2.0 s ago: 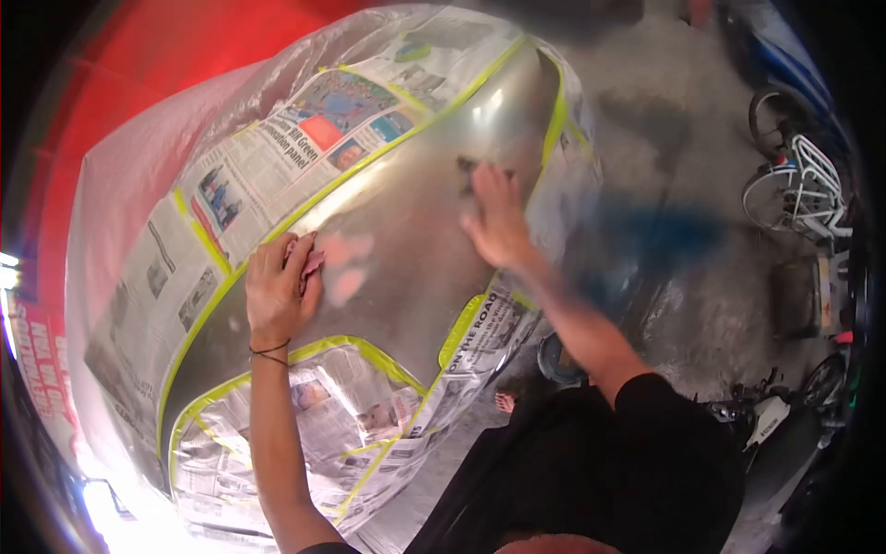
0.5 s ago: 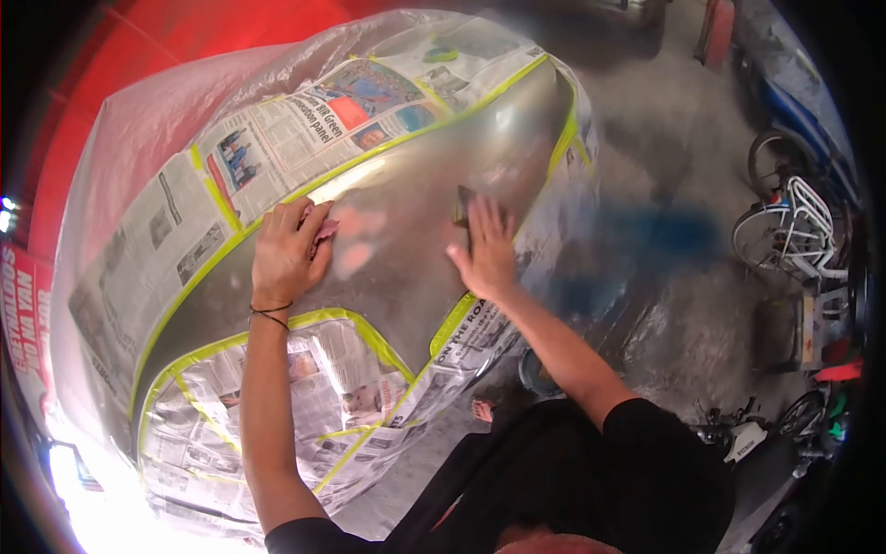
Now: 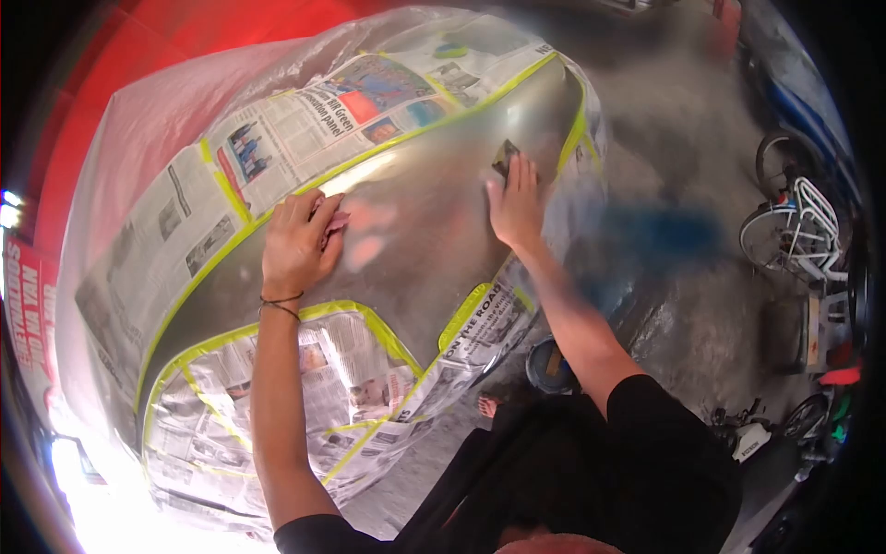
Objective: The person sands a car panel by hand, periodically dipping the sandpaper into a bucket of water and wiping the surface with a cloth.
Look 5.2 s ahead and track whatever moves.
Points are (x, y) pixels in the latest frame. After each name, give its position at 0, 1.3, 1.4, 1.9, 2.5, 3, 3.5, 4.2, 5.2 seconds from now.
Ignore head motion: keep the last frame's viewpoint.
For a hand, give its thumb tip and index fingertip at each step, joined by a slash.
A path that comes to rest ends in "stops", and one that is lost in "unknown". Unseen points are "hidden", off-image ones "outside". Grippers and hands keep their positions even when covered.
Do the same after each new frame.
dark sandpaper piece: (507, 159) (465, 208) (488, 166) (515, 156) (490, 169) (473, 156) (496, 152) hidden (509, 178)
left hand: (337, 231)/(340, 201) (335, 231)/(338, 199) (335, 231)/(337, 198) (335, 229)/(338, 198) (336, 229)/(340, 199) (338, 231)/(335, 210) (339, 233)/(330, 219) (344, 231)/(340, 215) (335, 227)/(345, 198)
right hand: (473, 193)/(503, 163) (463, 232)/(480, 192) (482, 196)/(497, 164) (486, 180)/(514, 155) (476, 201)/(501, 166) (467, 193)/(481, 161) (491, 149)/(507, 126) (471, 201)/(467, 178) (498, 193)/(496, 164)

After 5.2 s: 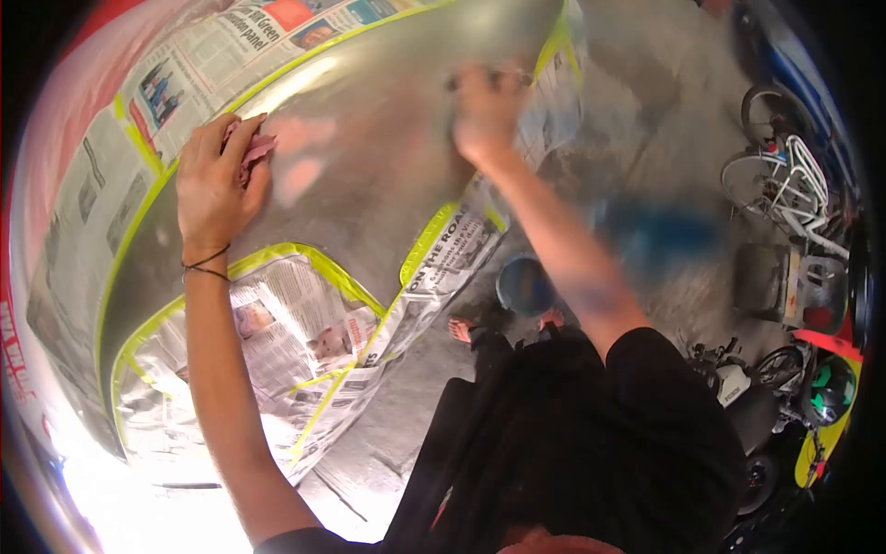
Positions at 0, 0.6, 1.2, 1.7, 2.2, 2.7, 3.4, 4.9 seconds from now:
dark sandpaper piece: (478, 80) (507, 61) (497, 66) (435, 93) (491, 72) (496, 87) (471, 52) (454, 27)
right hand: (463, 98)/(460, 64) (492, 84)/(491, 58) (493, 91)/(481, 61) (434, 115)/(428, 78) (477, 98)/(473, 60) (490, 99)/(493, 72) (464, 66)/(465, 49) (437, 49)/(432, 28)

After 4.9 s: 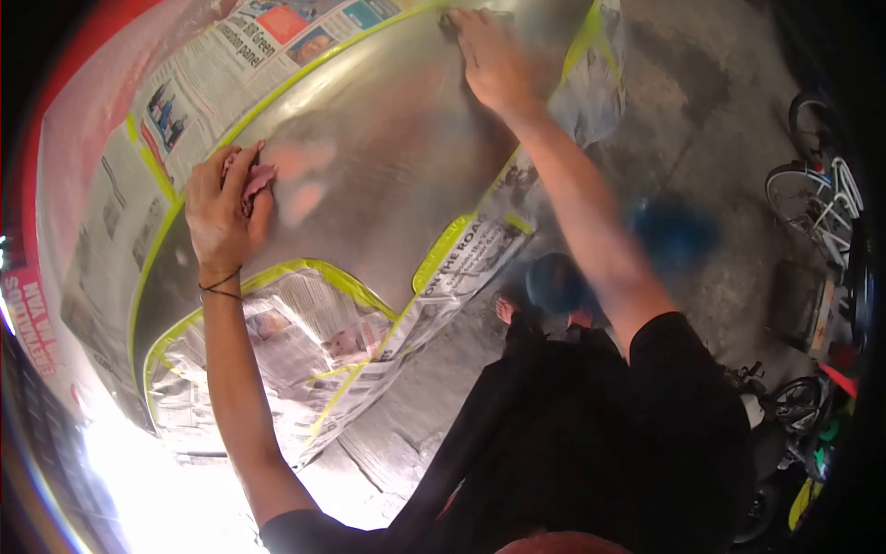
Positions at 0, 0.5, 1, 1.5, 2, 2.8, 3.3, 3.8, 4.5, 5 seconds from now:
pink cloth: (256, 180) (257, 180) (258, 181) (319, 156) hidden hidden (152, 274) (145, 288) (151, 288) (154, 291)
dark sandpaper piece: (464, 25) (490, 89) (476, 93) (512, 105) (571, 193) (618, 291) (414, 100) (216, 194) (307, 132) (318, 213)
left hand: (258, 187)/(259, 147) (259, 183)/(260, 144) (259, 183)/(259, 144) (317, 164)/(326, 133) (565, 12)/outside (404, 176)/(409, 141) (151, 272)/(142, 259) (141, 281)/(135, 268) (150, 277)/(146, 269) (154, 276)/(148, 269)
right hand: (445, 52)/(440, 26) (496, 105)/(480, 77) (495, 106)/(478, 73) (518, 126)/(511, 97) (642, 329)/(647, 310) (636, 293)/(634, 279) (411, 129)/(402, 87) (222, 218)/(205, 197) (303, 152)/(295, 124) (325, 242)/(297, 224)

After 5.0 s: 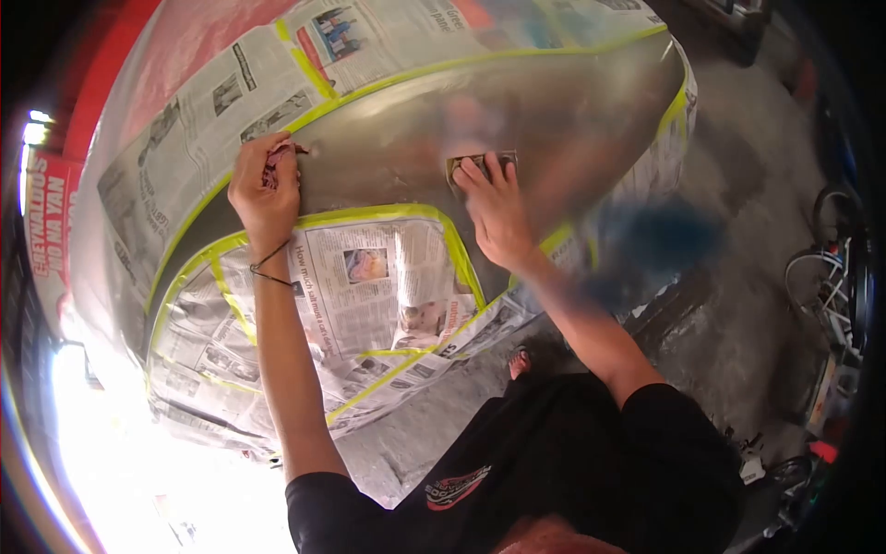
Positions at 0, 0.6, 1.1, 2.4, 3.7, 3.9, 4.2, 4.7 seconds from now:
pink cloth: (275, 165) (248, 170) (267, 170) (581, 349) (578, 340) stops
dark sandpaper piece: (479, 168) (360, 143) (411, 119) (596, 328) (589, 332) (591, 329) (589, 326) (586, 324)
left hand: (284, 150)/(284, 137) (253, 155)/(257, 148) (257, 151)/(263, 145) (588, 342)/(586, 339) (589, 328)/(583, 330) stops
right hand: (472, 197)/(457, 170) (365, 180)/(327, 160) (404, 157)/(388, 126) (601, 329)/(604, 322) (603, 336)/(597, 337) stops

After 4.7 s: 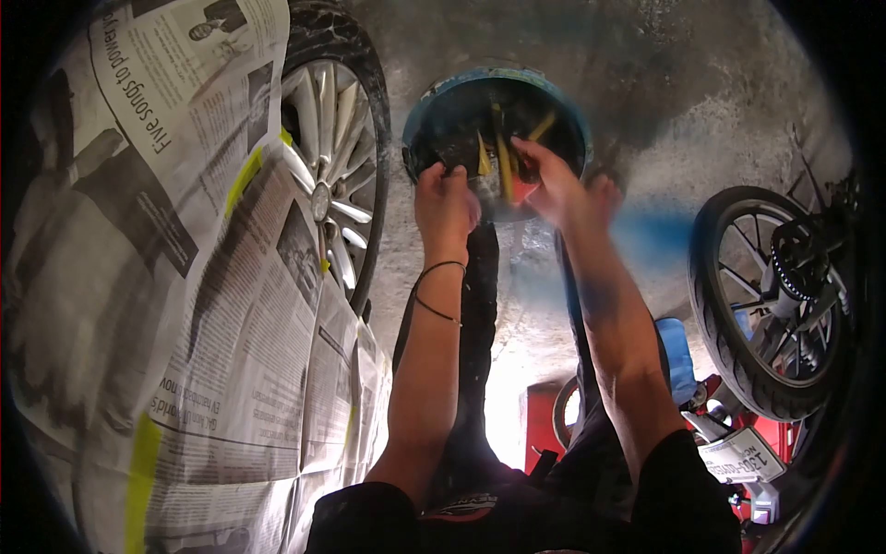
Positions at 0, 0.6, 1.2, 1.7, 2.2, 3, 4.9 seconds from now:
pink cloth: (472, 212) hidden hidden (486, 198) (490, 194) hidden hidden
dark sandpaper piece: (461, 152) (470, 149) (478, 146) (478, 146) (498, 142) (506, 151) hidden
left hand: (460, 166)/(454, 165) (503, 211)/(500, 204) (469, 166)/(464, 162) (468, 144)/(473, 169) (484, 152)/(471, 149) (482, 132)/(478, 125) (410, 472)/(404, 457)
right hand: (522, 139)/(502, 144) (470, 118)/(468, 109) (491, 133)/(487, 104) (536, 125)/(520, 134) (518, 131)/(525, 127) (517, 156)/(517, 151) unknown

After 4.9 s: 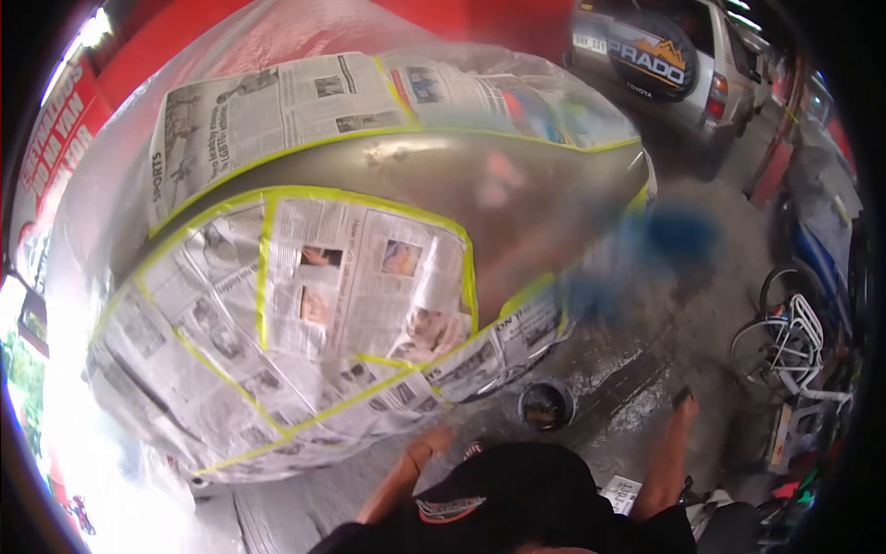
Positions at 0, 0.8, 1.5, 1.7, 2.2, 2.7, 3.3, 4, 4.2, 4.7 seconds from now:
pink cloth: hidden (341, 154) (577, 164) (614, 156) (599, 201) (577, 256) (495, 173) (518, 162) (472, 125) (486, 117)
dark sandpaper piece: (684, 397) (677, 410) (644, 416) (653, 424) (661, 444) (673, 398) (716, 376) (622, 210) (555, 207) (536, 159)
left hand: (458, 436)/(457, 432) (401, 161)/(358, 134) (605, 200)/(592, 167) (634, 187)/(624, 156) (641, 191)/(648, 184) (558, 277)/(572, 274) (480, 213)/(500, 189) (519, 195)/(529, 170) (489, 155)/(490, 131) (496, 147)/(496, 126)
right hand: (685, 396)/(684, 393) (680, 404)/(681, 405) (650, 411)/(649, 413) (657, 421)/(655, 423) (668, 444)/(662, 446) (683, 400)/(679, 398) (722, 382)/(722, 375) (617, 220)/(619, 208) (546, 217)/(556, 193) (537, 181)/(543, 156)

